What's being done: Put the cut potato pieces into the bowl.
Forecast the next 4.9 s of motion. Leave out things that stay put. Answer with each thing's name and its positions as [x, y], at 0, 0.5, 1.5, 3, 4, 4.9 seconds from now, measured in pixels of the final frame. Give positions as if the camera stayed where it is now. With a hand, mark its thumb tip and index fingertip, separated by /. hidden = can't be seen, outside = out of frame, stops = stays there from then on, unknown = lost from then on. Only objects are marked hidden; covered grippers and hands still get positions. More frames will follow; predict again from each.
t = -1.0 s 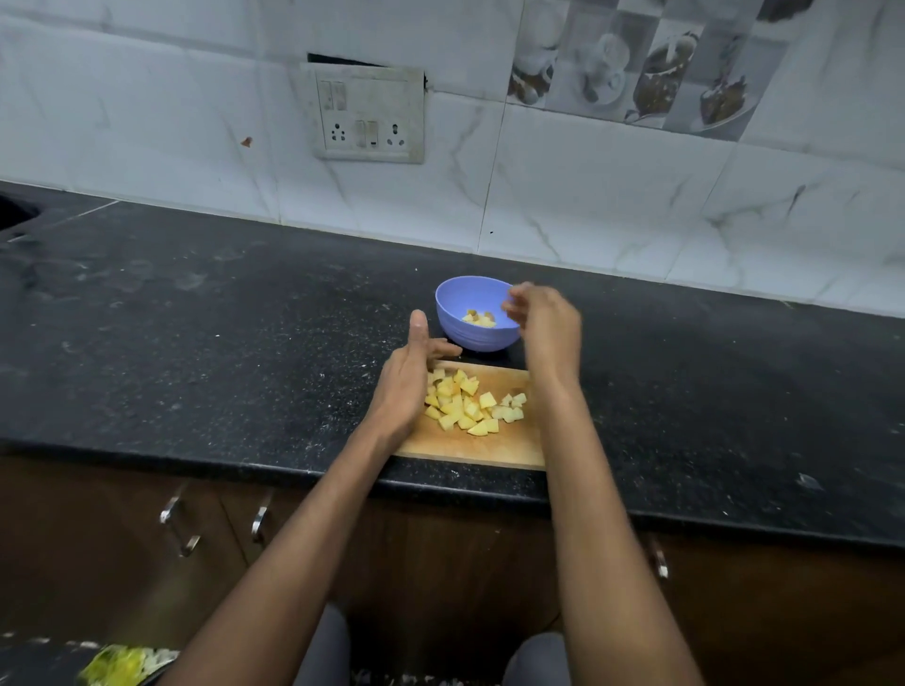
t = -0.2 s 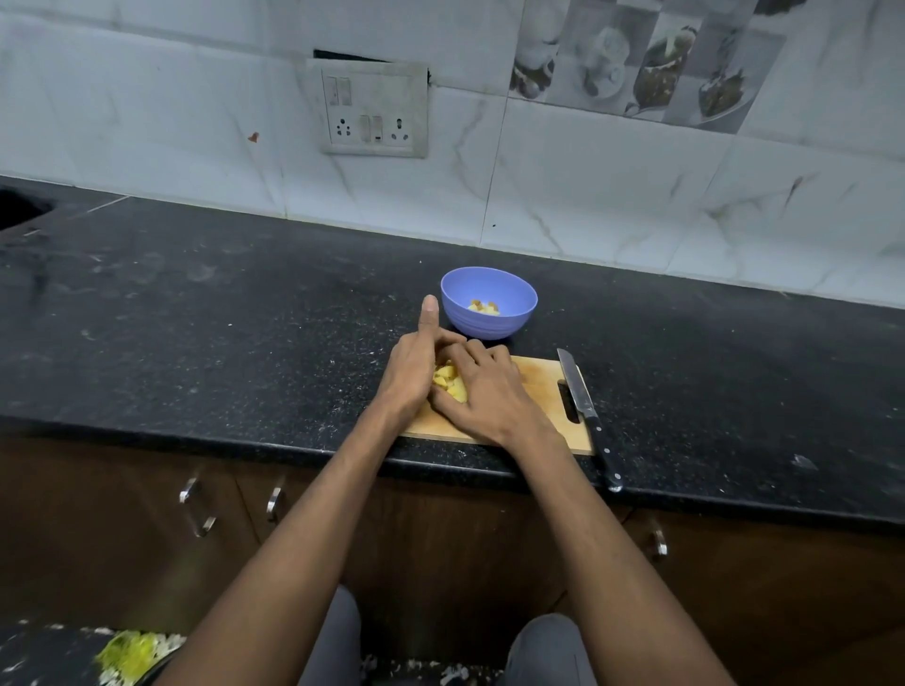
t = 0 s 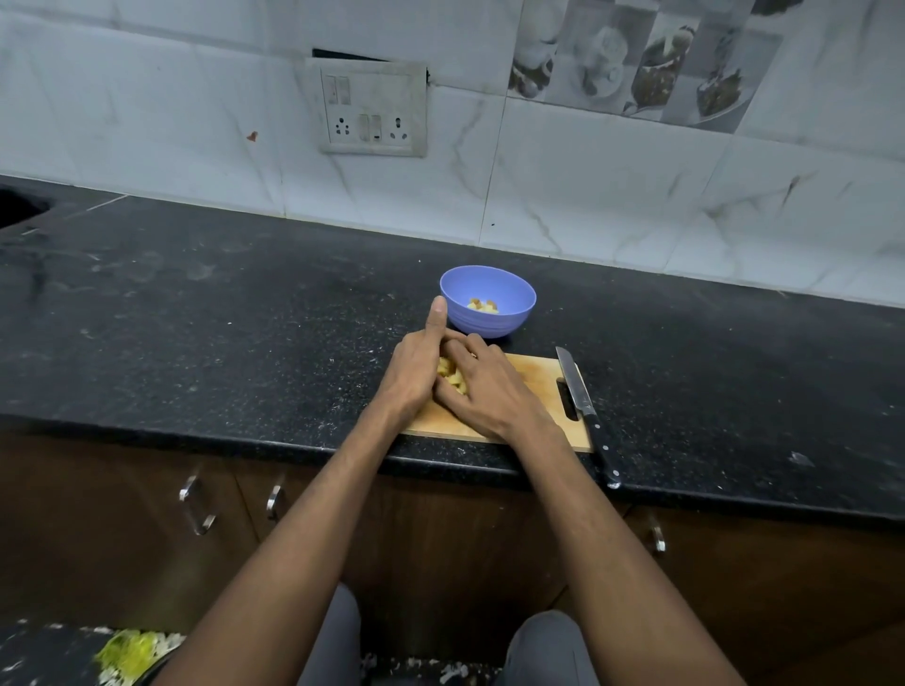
handful of yellow potato cubes: [450, 373] [463, 363] [539, 332] [483, 304] stops
handful of yellow potato cubes: hidden hidden [473, 386] [473, 386] [453, 379] [449, 377]
left hand: [441, 297]/[479, 339] [450, 298]/[475, 352] [439, 299]/[476, 346] [434, 300]/[473, 339] [422, 291]/[471, 327] [410, 296]/[457, 333]
right hand: [434, 378]/[438, 356] [451, 353]/[455, 337] [542, 311]/[540, 310] [496, 250]/[480, 252] [459, 375]/[480, 363] [442, 370]/[456, 354]

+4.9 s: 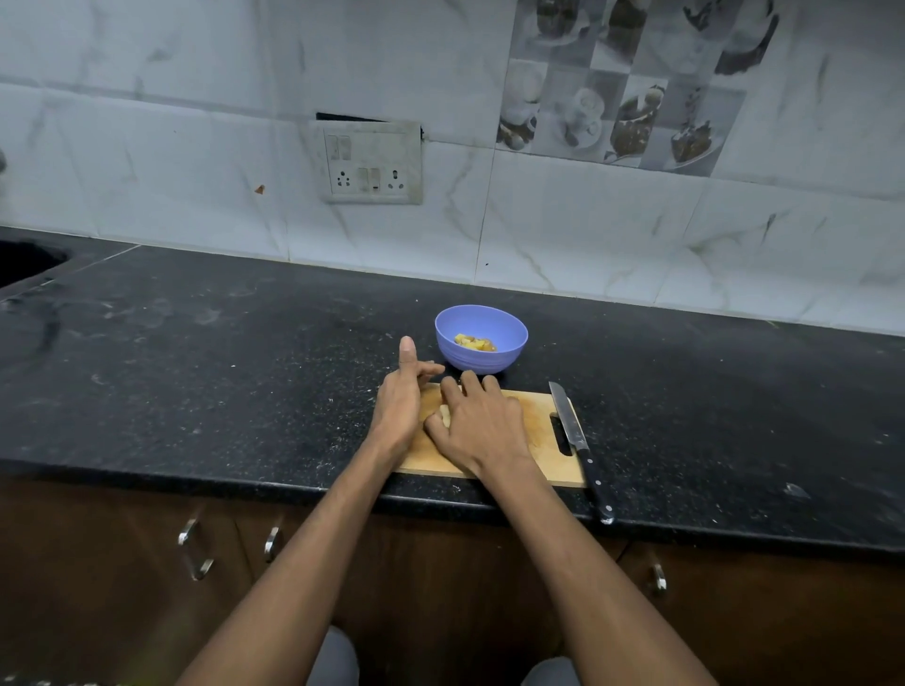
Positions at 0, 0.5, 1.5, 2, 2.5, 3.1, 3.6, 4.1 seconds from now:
handful of yellow potato cubes: [444, 414] [472, 406] [528, 388] [520, 399] [511, 402] [496, 407] [517, 380] [509, 270]
left hand: [405, 338]/[451, 371] [413, 343]/[452, 377] [467, 428]/[470, 423] [463, 429]/[466, 433] [469, 436]/[467, 442] [484, 397]/[493, 391] [482, 366]/[491, 359] [446, 389]/[452, 395]
right hand: [437, 408]/[451, 391] [431, 401]/[443, 396] [518, 375]/[522, 376] [515, 386]/[509, 379] [501, 386]/[495, 384] [487, 380]/[473, 385] [505, 361]/[514, 364] [511, 253]/[496, 262]

